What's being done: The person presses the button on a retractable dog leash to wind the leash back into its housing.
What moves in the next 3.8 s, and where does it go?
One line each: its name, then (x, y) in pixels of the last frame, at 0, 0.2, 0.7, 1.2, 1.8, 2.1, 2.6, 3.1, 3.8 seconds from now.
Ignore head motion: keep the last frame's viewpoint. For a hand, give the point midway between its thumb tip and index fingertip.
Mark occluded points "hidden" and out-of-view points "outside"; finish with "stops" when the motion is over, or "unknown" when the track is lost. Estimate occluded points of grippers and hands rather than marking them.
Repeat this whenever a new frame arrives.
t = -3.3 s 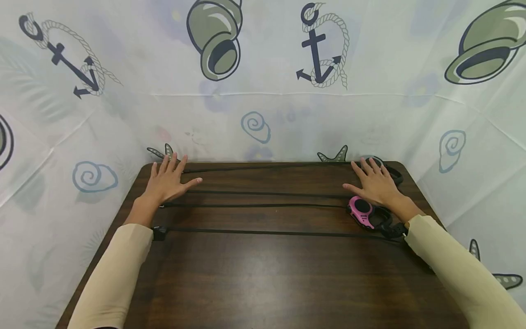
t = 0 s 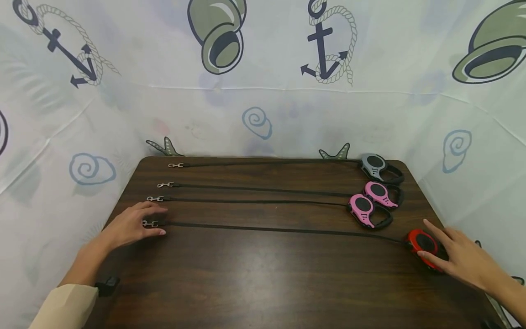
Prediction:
red retractable dog leash: (426, 246) (426, 246) (426, 246) (428, 246) (427, 248) (427, 248) (429, 246) (430, 242) (431, 236)
right hand: (413, 236) (415, 241) (415, 251) (414, 253) (414, 253) (415, 253) (421, 249) (424, 241) (431, 227)

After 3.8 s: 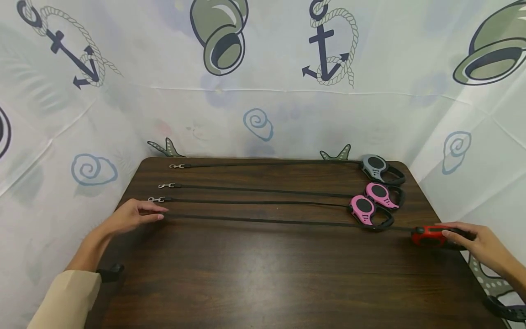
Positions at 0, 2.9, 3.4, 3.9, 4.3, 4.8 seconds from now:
red retractable dog leash: (434, 236) (414, 194) (412, 195) (409, 194) (405, 194) (396, 192)
left hand: (159, 214) (144, 185) (146, 184) (149, 184) (154, 183) (160, 182)
right hand: (433, 228) (418, 183) unknown

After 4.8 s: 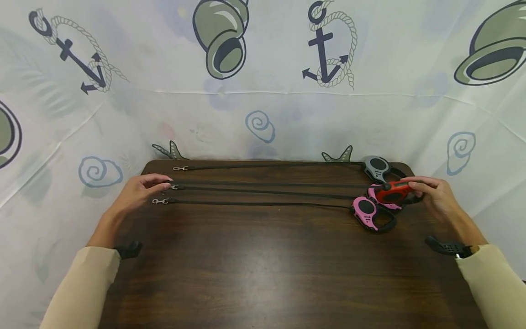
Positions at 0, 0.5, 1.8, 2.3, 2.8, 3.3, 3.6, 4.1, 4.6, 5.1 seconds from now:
red retractable dog leash: (396, 192) (390, 192) (373, 190) (367, 189) (360, 190) (353, 191) (351, 191) (346, 190) (340, 190) (334, 192)
left hand: (164, 183) (169, 183) (181, 182) (188, 181) (194, 182) (200, 183) (203, 183) (207, 183) (215, 183) (223, 185)
right hand: (398, 181) (391, 181) (373, 180) (367, 180) (360, 181) (354, 182) (351, 182) (346, 182) (340, 182) (334, 182)

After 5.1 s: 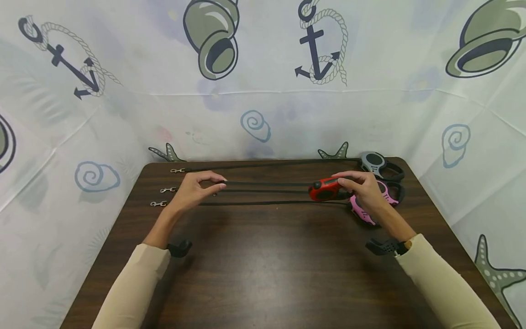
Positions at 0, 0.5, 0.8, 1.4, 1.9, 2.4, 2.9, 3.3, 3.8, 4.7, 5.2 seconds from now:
red retractable dog leash: (330, 189) (324, 190) (318, 191) (309, 194) (304, 195) (299, 195) (294, 195) (289, 196) (286, 196) (284, 197) (280, 200)
left hand: (219, 185) (225, 185) (228, 186) (236, 190) (241, 191) (248, 191) (253, 192) (257, 195) (260, 196) stops
right hand: (329, 179) (323, 179) (317, 181) (308, 185) (302, 186) (297, 187) (292, 187) (287, 187) (284, 189) (282, 189) (279, 190)

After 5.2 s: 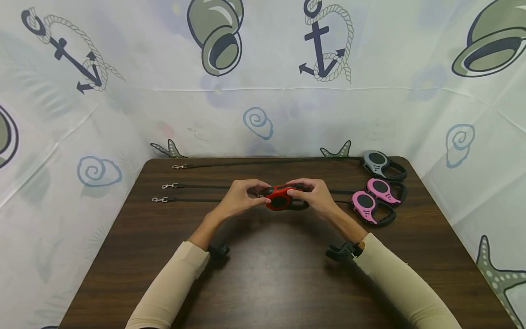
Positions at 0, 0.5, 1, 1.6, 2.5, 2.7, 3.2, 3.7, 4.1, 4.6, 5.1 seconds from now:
red retractable dog leash: (283, 198) (275, 203) (265, 210) (258, 215) stops
left hand: (263, 195) (256, 199) (247, 205) (240, 208) (237, 207) (238, 208) (236, 206) (225, 201) (214, 199) (207, 198) (198, 197)
right hand: (281, 188) (272, 192) (264, 199) (256, 201) (255, 206) (255, 207) (259, 205) (276, 204) (295, 204) (313, 209) (336, 211)

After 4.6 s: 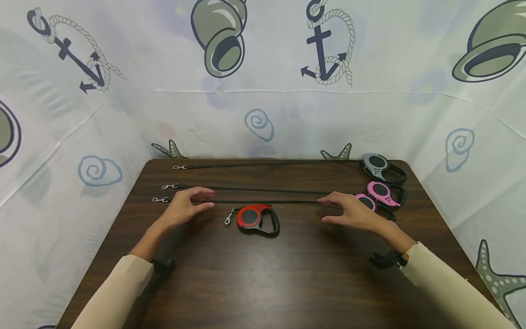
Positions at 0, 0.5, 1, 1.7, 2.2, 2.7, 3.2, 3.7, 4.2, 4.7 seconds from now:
left hand: (207, 199) (199, 198) (189, 198) (172, 197) (167, 199) (166, 199) (166, 200) (166, 199) (165, 198) (163, 194)
right hand: (314, 211) (336, 214) (353, 215) (362, 218) (360, 219) (358, 219) (359, 218) (360, 217) (362, 212) (366, 206)

